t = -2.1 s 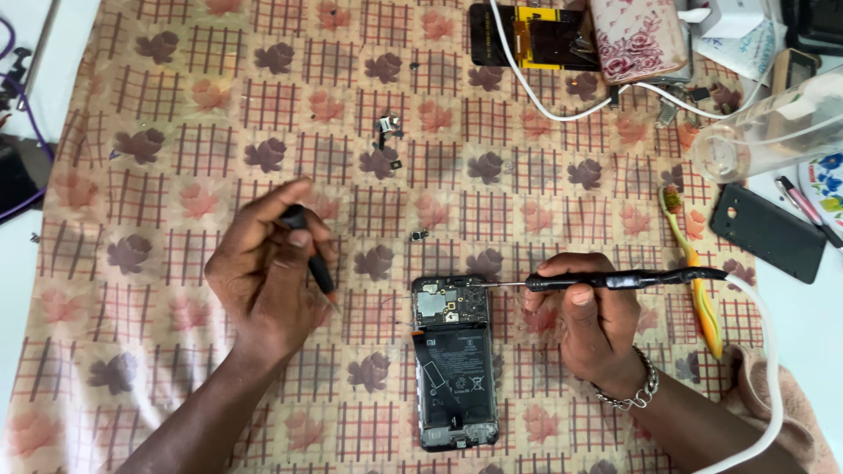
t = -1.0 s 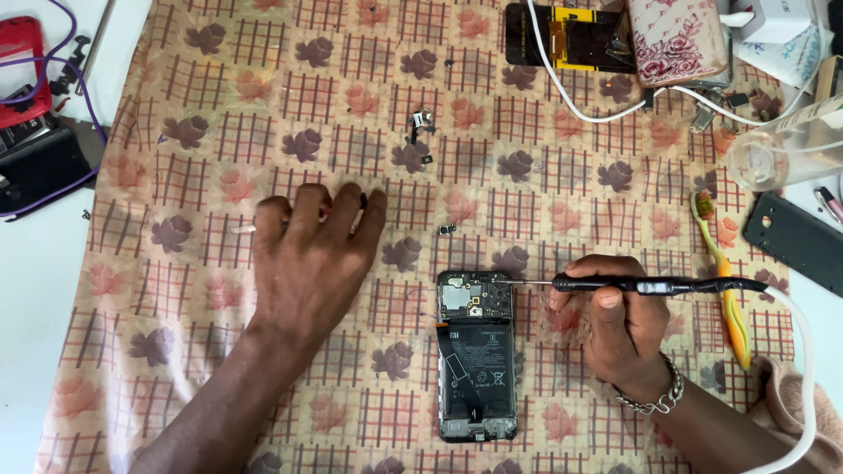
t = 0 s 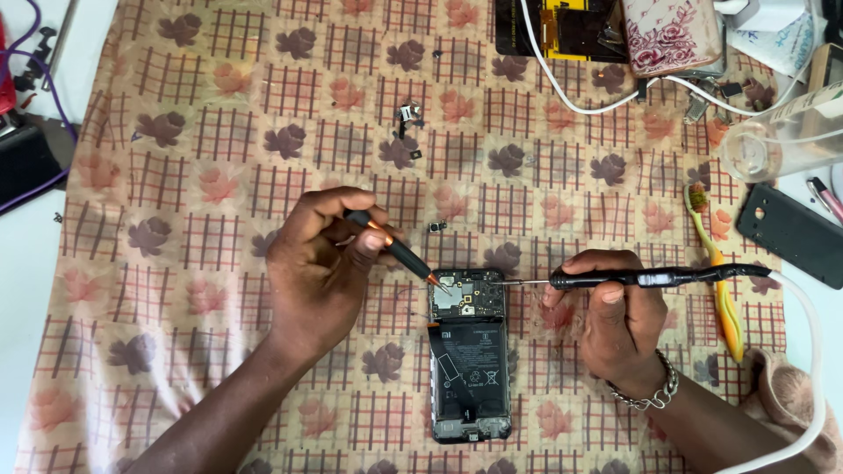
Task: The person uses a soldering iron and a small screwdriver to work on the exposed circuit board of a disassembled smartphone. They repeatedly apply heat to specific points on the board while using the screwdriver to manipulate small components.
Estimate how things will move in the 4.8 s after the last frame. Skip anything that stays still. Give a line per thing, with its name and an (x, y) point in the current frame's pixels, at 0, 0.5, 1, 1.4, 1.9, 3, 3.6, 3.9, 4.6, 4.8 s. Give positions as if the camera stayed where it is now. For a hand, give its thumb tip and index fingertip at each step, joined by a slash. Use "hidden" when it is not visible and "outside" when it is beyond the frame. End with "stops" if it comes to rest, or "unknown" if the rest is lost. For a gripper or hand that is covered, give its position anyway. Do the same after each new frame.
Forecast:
small black and orange screwdriver: (400, 253) (409, 256) (411, 255) (411, 255) (407, 252) (183, 104) (130, 111) (183, 130) (418, 257) (409, 257)
left hand: (376, 225)/(369, 197) (407, 243)/(388, 200) (405, 248)/(387, 203) (406, 248)/(389, 201) (400, 238)/(378, 202) (99, 152)/(123, 158) (136, 130)/(111, 138) (149, 132)/(140, 142) (385, 238)/(386, 220) (376, 234)/(378, 213)

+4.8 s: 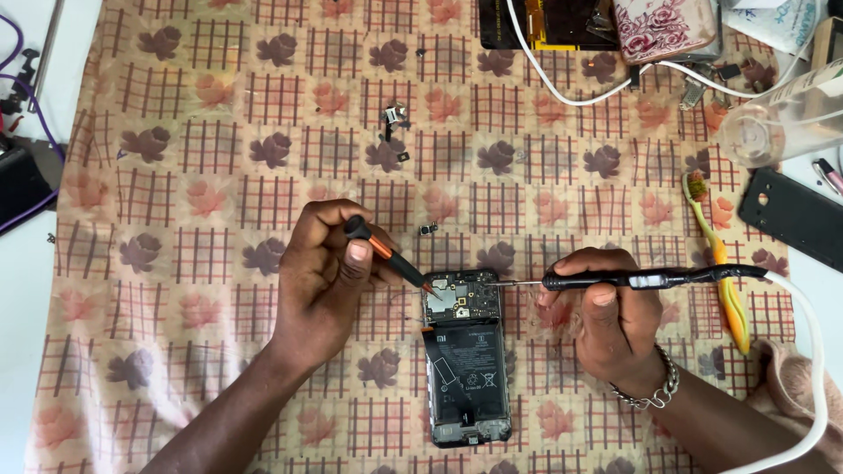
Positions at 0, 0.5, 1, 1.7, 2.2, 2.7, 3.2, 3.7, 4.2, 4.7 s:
black soldering iron with white cord: (628, 278) (648, 277) (606, 231) (611, 233) (610, 235) (610, 234) (618, 251) (627, 274) (613, 255) (612, 255)
small black and orange screwdriver: (399, 263) (381, 270) (382, 265) (391, 265) (394, 267) (395, 267) (397, 268) (393, 264) (84, 173) (287, 216)
left hand: (363, 242)/(366, 219) (365, 238)/(344, 191) (379, 247)/(352, 188) (399, 260)/(363, 186) (403, 266)/(372, 189) (405, 266)/(373, 189) (407, 267)/(377, 190) (401, 262)/(369, 190) (26, 174)/(24, 156) (210, 182)/(218, 154)
right hand: (603, 294)/(568, 270) (666, 284)/(620, 275) (591, 242)/(566, 241) (586, 244)/(563, 240) (583, 245)/(562, 240) (586, 245)/(565, 240) (578, 258)/(563, 254) (572, 279)/(567, 266) (579, 265)/(564, 258) (583, 264)/(564, 256)

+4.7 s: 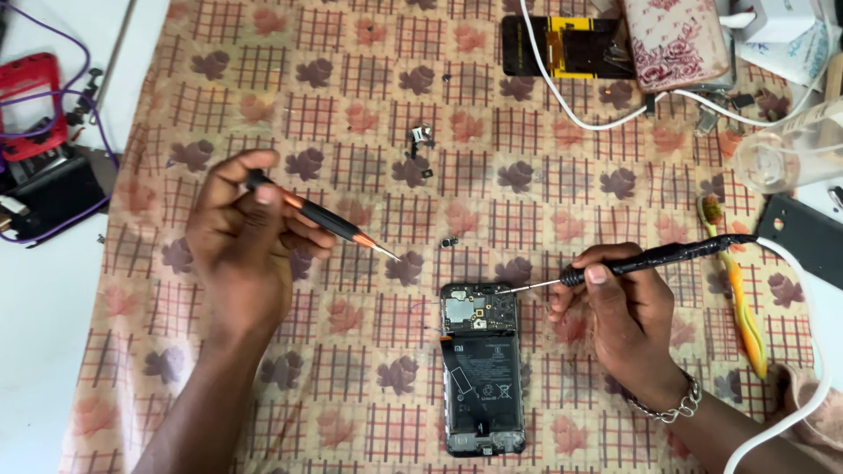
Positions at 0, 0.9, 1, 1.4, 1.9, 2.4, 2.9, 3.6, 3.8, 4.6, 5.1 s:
black soldering iron with white cord: (628, 265) (641, 282) (640, 281) (628, 299) (610, 328) (609, 327) (605, 319) (606, 333) stops
small black and orange screwdriver: (325, 219) (395, 258) (390, 255) (409, 260) (435, 274) (438, 276) (441, 276) (430, 273) stops
left hand: (262, 186)/(270, 163) (403, 259)/(374, 210) (400, 250)/(360, 194) (428, 268)/(375, 197) (455, 299)/(418, 225) (456, 300)/(424, 227) (458, 299)/(426, 225) (450, 291)/(406, 214) stops
right hand: (599, 273)/(581, 265) (604, 286)/(587, 275) (604, 287)/(587, 276) (591, 305)/(576, 287) (562, 337)/(549, 311) (560, 333)/(549, 308) (550, 321)/(540, 300) (552, 336)/(542, 311) (559, 336)/(548, 311) stops

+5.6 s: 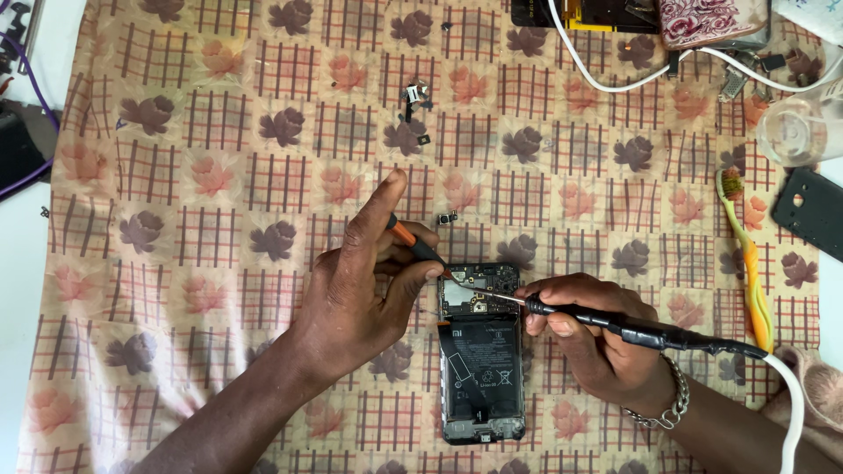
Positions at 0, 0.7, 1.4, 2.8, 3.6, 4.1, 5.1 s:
small black and orange screwdriver: (423, 250) (419, 256) (417, 264) (417, 275) (421, 283) (417, 272) (407, 261)
left hand: (431, 268)/(390, 173) (418, 275)/(402, 184) (414, 281)/(421, 202) (412, 293)/(450, 242) (412, 300)/(466, 255) (407, 287)/(444, 224) (412, 259)/(404, 177)
right hand: (559, 322)/(550, 294) (558, 319)/(550, 292) (555, 321)/(549, 293) (555, 324)/(548, 296) (543, 323)/(531, 298) (563, 320)/(557, 296) (565, 312)/(556, 293)

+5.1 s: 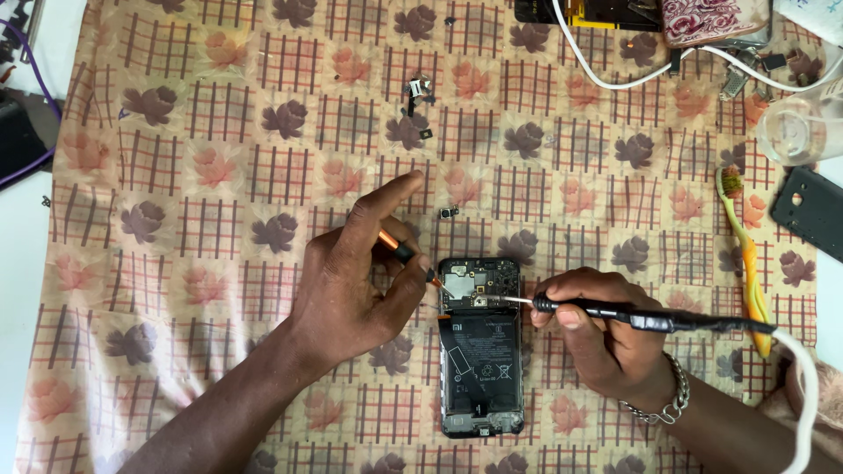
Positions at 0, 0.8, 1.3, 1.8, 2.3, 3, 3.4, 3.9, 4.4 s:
black soldering iron with white cord: (630, 315) (619, 258) (618, 262) (607, 244) (610, 255) (595, 278) (599, 276) (598, 276) (620, 272)
left hand: (415, 258)/(407, 175) (435, 265)/(422, 186) (441, 274)/(430, 191) (444, 276)/(438, 200) (437, 270)/(443, 224) (444, 277)/(445, 229) (444, 278)/(445, 228) (442, 276)/(446, 229) (423, 259)/(430, 213)
right hand: (566, 311)/(558, 292) (579, 269)/(565, 263) (577, 272)/(567, 263) (587, 254)/(566, 246) (583, 262)/(564, 258) (563, 292)/(546, 284) (567, 290)/(552, 284) (565, 291)/(549, 285) (588, 280)/(568, 275)

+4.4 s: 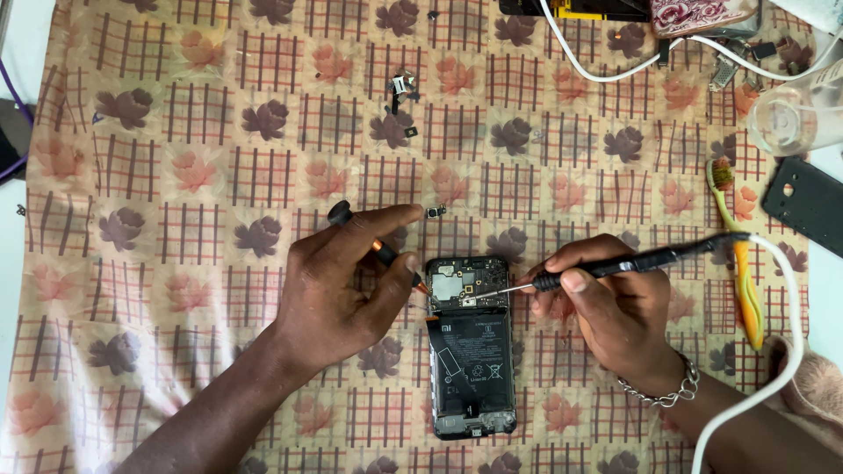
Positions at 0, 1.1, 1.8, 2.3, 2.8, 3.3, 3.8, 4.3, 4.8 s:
black soldering iron with white cord: (609, 266) (605, 272) (596, 269) (596, 273) (599, 273) (598, 282) (601, 288) (602, 301) (600, 365)
small black and orange screwdriver: (390, 258) (396, 258) (341, 206) (343, 213) (328, 205) (343, 210) (381, 235) (399, 245) (401, 249)
left hand: (410, 257)/(416, 210) (411, 264)/(420, 217) (361, 221)/(328, 150) (332, 205)/(279, 133) (322, 201)/(205, 129) (356, 216)/(234, 130) (400, 234)/(312, 148) (423, 260)/(367, 170) (424, 260)/(377, 177)
right hand: (577, 275)/(557, 270) (562, 283)/(546, 273) (559, 280)/(546, 271) (559, 285)/(544, 273) (557, 285)/(544, 273) (556, 291)/(541, 276) (557, 296)/(542, 279) (553, 306)/(542, 286) (530, 339)/(538, 316)

